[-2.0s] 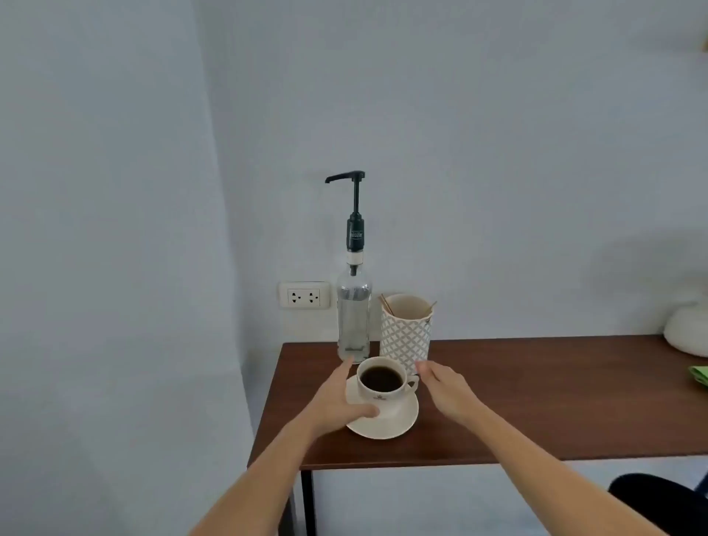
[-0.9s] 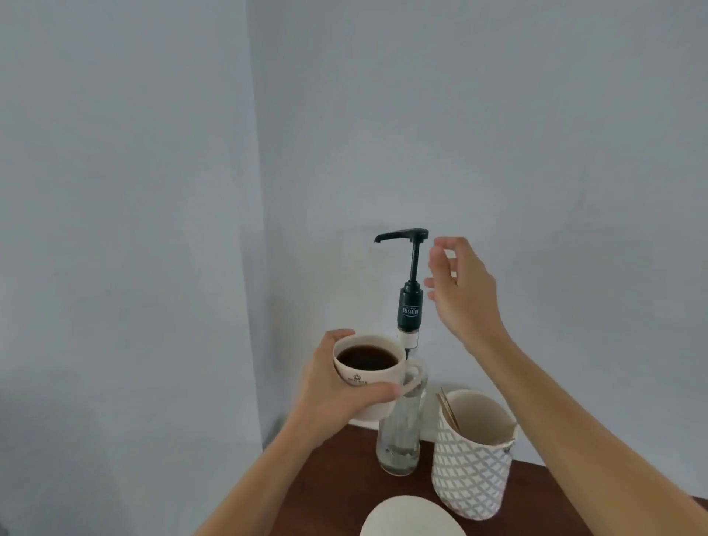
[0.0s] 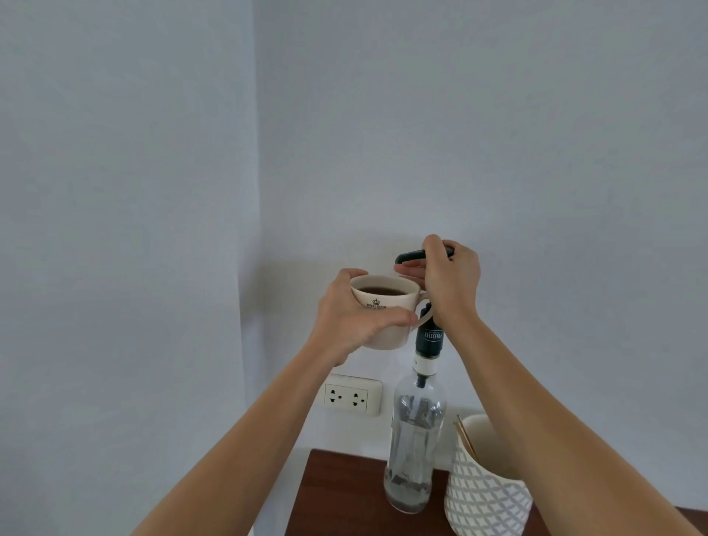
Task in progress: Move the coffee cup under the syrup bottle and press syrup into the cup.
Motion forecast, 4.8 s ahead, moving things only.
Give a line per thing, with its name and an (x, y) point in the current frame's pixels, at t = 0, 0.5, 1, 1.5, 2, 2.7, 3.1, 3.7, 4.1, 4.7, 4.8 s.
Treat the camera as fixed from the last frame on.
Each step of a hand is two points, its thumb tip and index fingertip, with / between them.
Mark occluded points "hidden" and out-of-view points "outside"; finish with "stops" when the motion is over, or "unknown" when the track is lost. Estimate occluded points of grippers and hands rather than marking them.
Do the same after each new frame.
right hand: (428, 249)/(421, 262) (427, 252)/(419, 264) (428, 253)/(418, 266) (428, 253)/(419, 268) (429, 255)/(424, 270) (430, 262)/(427, 275) (429, 247)/(423, 262) (430, 251)/(424, 269) stops

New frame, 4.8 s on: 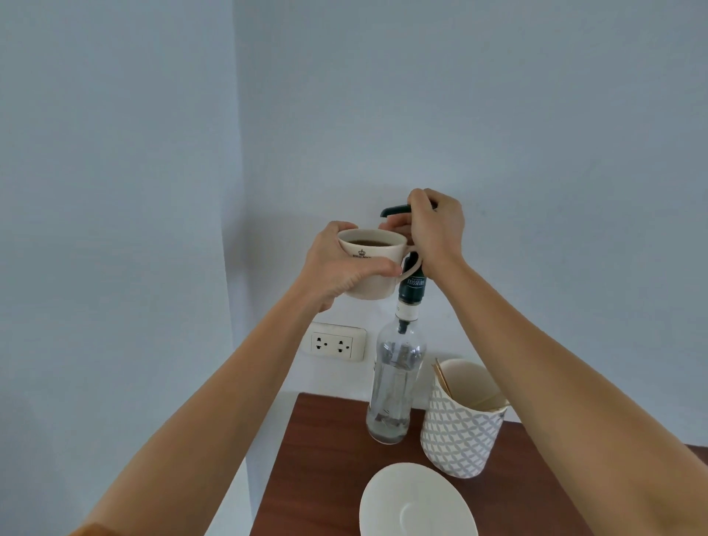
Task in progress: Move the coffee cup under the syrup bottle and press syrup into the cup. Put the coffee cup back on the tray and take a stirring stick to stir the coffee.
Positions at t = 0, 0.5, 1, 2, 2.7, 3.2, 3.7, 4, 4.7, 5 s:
white coffee cup: (372, 262) (381, 283) (426, 392) (430, 507) stops
wooden stirring stick: hidden hidden hidden (451, 385) (469, 372) (444, 477) (436, 453) (430, 453) (434, 450) (432, 460)
left hand: (407, 269)/(366, 230) (417, 300)/(375, 250) (467, 437)/(423, 356) outside/(428, 460) outside/(422, 460) outside/(415, 460) stops
right hand: (414, 206)/(412, 220) (456, 188)/(449, 219) (473, 362)/(438, 378) (476, 400)/(474, 399) (484, 333)/(485, 345) (448, 454)/(457, 455) (433, 437)/(434, 443) (428, 436)/(429, 443) (434, 431)/(435, 438) (431, 440)/(432, 447)

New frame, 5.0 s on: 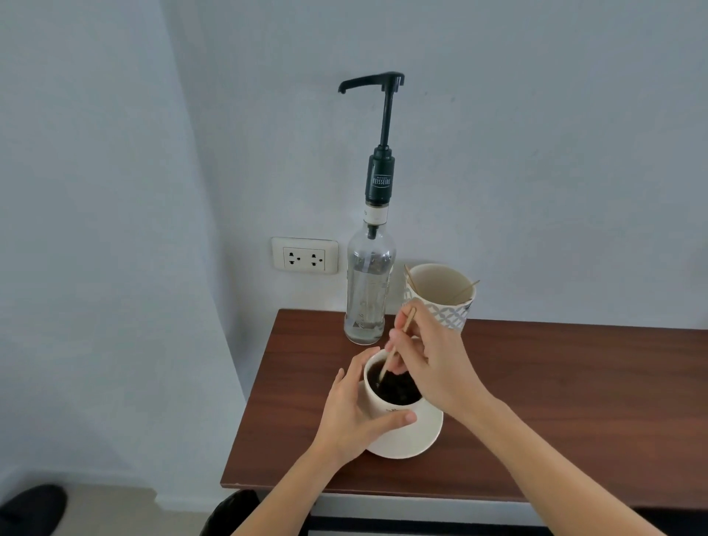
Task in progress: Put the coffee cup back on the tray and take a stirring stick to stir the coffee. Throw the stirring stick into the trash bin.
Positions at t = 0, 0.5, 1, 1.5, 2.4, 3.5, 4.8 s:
wooden stirring stick: (397, 344) (418, 327) (421, 353) (405, 347) (428, 337) (424, 345) (385, 325)
left hand: (420, 411)/(387, 350) (420, 413)/(388, 350) (419, 411)/(388, 350) (420, 412)/(389, 350) (421, 413)/(389, 349) (422, 414)/(388, 349) (210, 358)/(205, 337)
right hand: (398, 329)/(398, 334) (412, 319)/(411, 321) (417, 327)/(415, 330) (408, 328)/(408, 331) (425, 319)/(428, 323) (418, 327)/(417, 326) (425, 302)/(422, 307)

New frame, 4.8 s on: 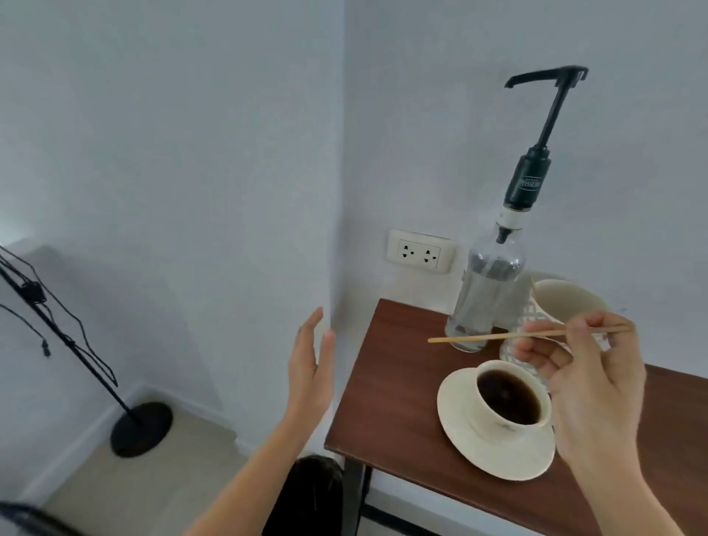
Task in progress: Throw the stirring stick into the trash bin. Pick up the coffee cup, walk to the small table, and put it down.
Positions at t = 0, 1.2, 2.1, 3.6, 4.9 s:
white coffee cup: (507, 404) (507, 404) (507, 404) (504, 510) hidden
white saucer: (494, 425) (494, 425) (494, 425) (485, 522) hidden
left hand: (328, 329)/(322, 310) (271, 331)/(248, 313) (436, 386)/(428, 356) (443, 525)/(427, 468) unknown
right hand: (574, 319)/(579, 324) (301, 437)/(306, 431) (551, 458)/(548, 449) outside/(539, 510) unknown

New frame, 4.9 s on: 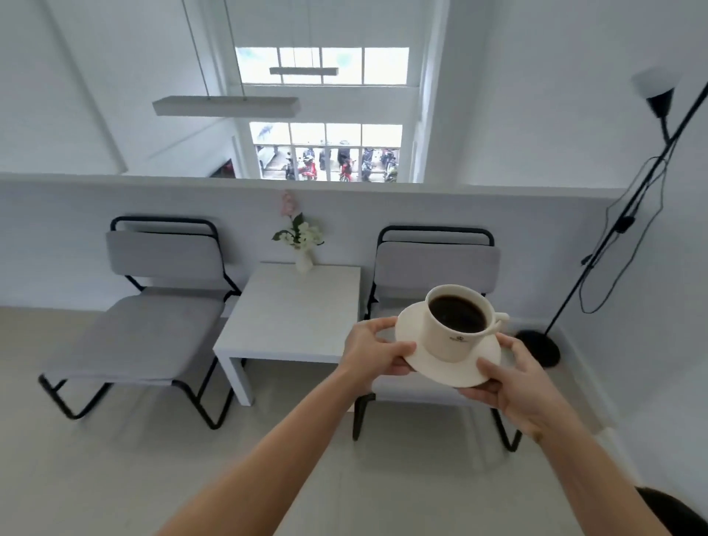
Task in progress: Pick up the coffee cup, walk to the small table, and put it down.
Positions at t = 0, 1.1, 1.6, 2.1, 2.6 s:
white coffee cup: (456, 323) (267, 264) (279, 288) (291, 312) (291, 316)
white saucer: (447, 344) (265, 273) (277, 293) (289, 316) (289, 319)
left hand: (414, 348)/(400, 320) (248, 276)/(244, 268) (264, 296)/(263, 289) (277, 319)/(276, 311) (278, 322)/(277, 315)
right hand: (477, 364)/(481, 335) (281, 280)/(287, 267) (287, 298)/(298, 289) (298, 322)/(306, 313) (298, 325)/(306, 317)

